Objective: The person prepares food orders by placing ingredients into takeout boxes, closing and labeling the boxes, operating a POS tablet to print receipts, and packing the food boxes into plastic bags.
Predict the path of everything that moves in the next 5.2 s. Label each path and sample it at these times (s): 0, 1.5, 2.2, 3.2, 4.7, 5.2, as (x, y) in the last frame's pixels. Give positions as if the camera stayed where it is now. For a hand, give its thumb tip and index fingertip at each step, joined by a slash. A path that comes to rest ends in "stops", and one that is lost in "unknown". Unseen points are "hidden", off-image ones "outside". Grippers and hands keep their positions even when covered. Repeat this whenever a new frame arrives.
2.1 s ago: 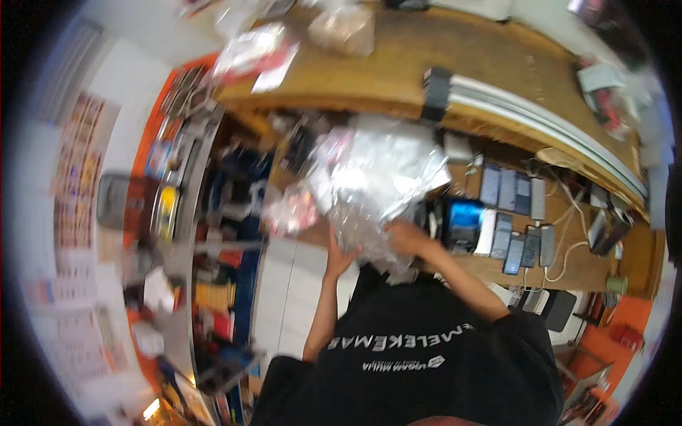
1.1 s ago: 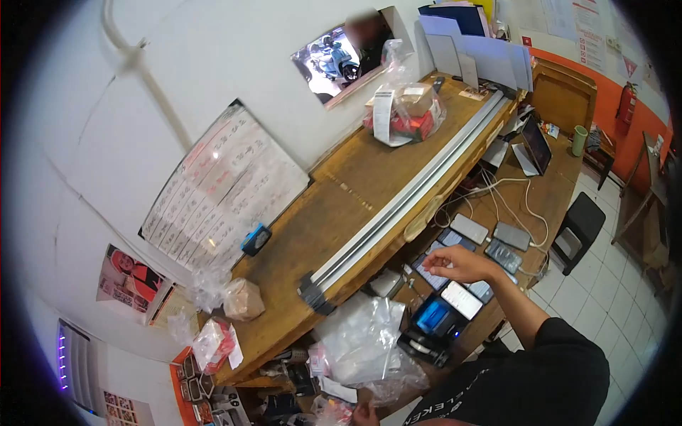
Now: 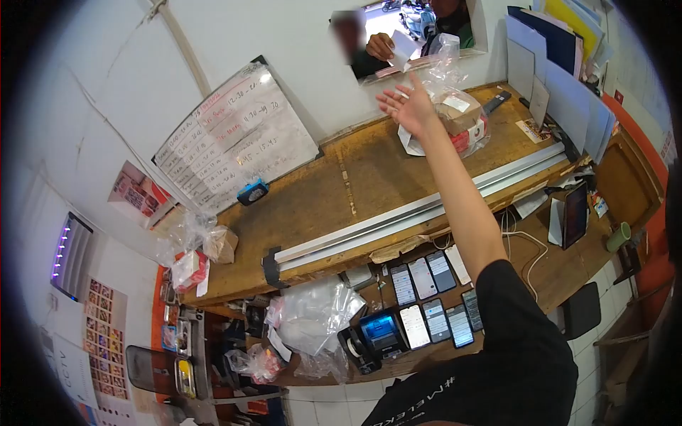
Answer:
bagged red takeout box: (259, 363) (259, 363) (259, 363) (252, 366) (375, 77) (377, 75)
white printed receipt: hidden (339, 377) (369, 391) (269, 386) hidden hidden
left hand: (370, 402)/(365, 399) (337, 374)/(335, 370) (369, 382)/(375, 378) (256, 383)/(256, 381) (307, 414)/(306, 410) (311, 418)/(307, 415)
right hand: (410, 74)/(391, 86) (352, 357)/(350, 348) (385, 399)/(390, 399) (278, 376)/(280, 374) (370, 33)/(370, 37) (369, 57)/(369, 67)

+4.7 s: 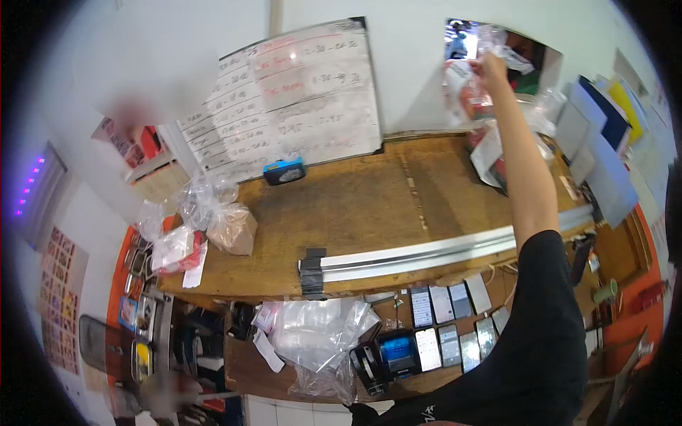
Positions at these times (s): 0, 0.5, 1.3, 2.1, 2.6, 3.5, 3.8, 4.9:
bagged red takeout box: (471, 94) (467, 91) (319, 178) hidden hidden hidden hidden hidden
left hand: outside/(294, 425) outside outside outside outside outside outside outside
right hand: (482, 51)/(478, 54) (461, 71)/(457, 80) (209, 290)/(209, 279) (175, 291)/(181, 273) (184, 285)/(185, 275) outside/(165, 423) outside outside

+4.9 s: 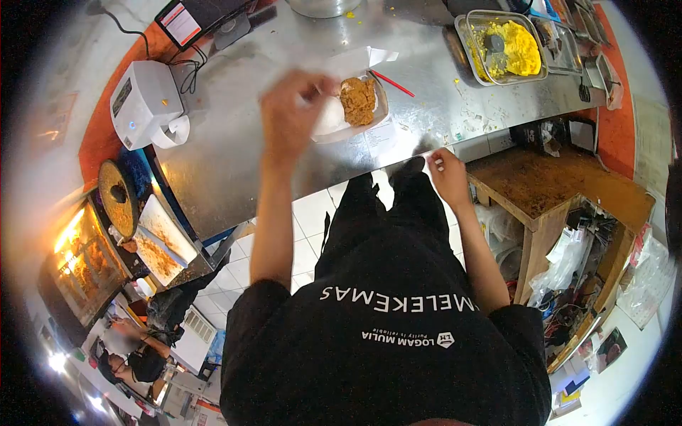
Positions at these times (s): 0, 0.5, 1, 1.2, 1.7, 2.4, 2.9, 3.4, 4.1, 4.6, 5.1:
white printed receipt: hidden hidden hidden hidden hidden hidden (612, 343) (599, 346) (579, 349) (537, 334) (529, 327)

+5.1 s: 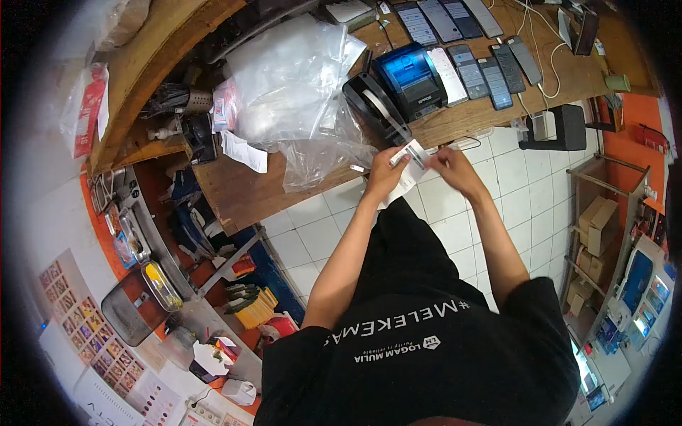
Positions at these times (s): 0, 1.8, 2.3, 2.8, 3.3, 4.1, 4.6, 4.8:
white order slip: (104, 113) (91, 106) (95, 128) (112, 158) hidden hidden hidden hidden
left hand: (413, 158)/(410, 152) (95, 122)/(78, 113) (93, 133)/(95, 136) (109, 152)/(105, 162) (117, 235)/(109, 222) (190, 336)/(195, 333) (178, 321)/(179, 320) (171, 319)/(174, 318)

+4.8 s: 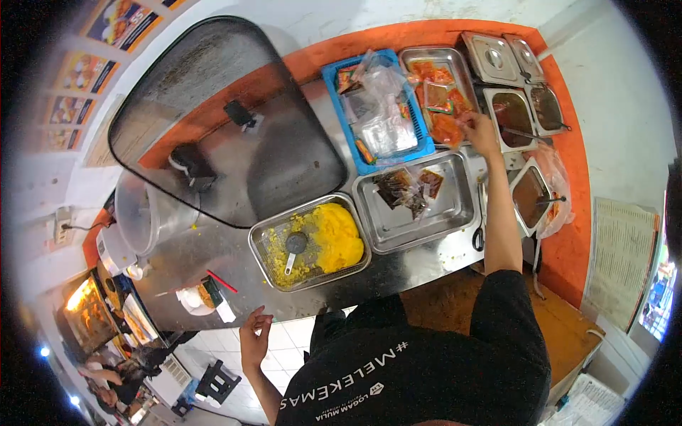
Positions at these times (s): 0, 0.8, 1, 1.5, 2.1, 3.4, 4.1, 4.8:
orange sauce packet: (449, 129) (385, 131) (358, 133) (204, 293) stops
metal scoop: (295, 245) (295, 245) (295, 245) (295, 245) (303, 237) (283, 279) (268, 283) (226, 303)
portion of scrambled egg: hidden hidden hidden hidden hidden (293, 264) (268, 277) (245, 288)
left hand: (271, 320)/(266, 309) (256, 338)/(246, 325) (248, 342)/(242, 335) (237, 351)/(233, 341) (259, 318)/(262, 301) (282, 281)/(277, 271) (278, 287)/(270, 279) (215, 318)/(213, 314)
right hand: (459, 123)/(461, 122) (443, 66)/(441, 68) (362, 144)/(361, 132) (195, 303)/(197, 299) (296, 257)/(310, 255) (304, 280)/(303, 275) (286, 293)/(286, 290) (252, 305)/(252, 300)

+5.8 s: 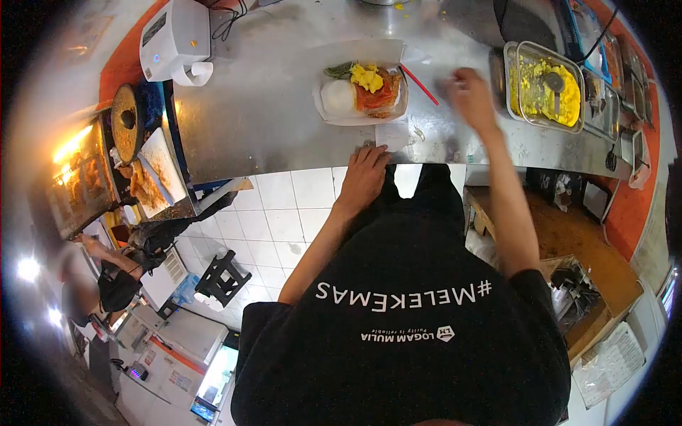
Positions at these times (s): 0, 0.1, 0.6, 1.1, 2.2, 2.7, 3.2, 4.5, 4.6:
red takeout box with white interior: (361, 92) (361, 92) (361, 92) (361, 92) (362, 97) (374, 101) (367, 102) (372, 95) (376, 96)
white order slip: (392, 136) (392, 136) (392, 136) (390, 136) (379, 146) stops
red pen: (420, 84) (409, 74) (437, 149) (411, 144) (457, 42) stops
left hand: (382, 171)/(388, 158) (383, 169)/(389, 156) (387, 170)/(394, 159) (385, 174)/(391, 162) (359, 131)/(335, 96) (339, 115)/(324, 90) (347, 157)/(319, 113) (359, 125)/(360, 90) (361, 128)/(360, 94)
right hand: (453, 84)/(455, 76) (417, 89)/(421, 79) (429, 143)/(430, 143) (402, 140)/(402, 138) (367, 131)/(377, 84) (400, 95)/(402, 75) (390, 134)/(398, 90) (402, 122)/(393, 104) (401, 124)/(395, 105)

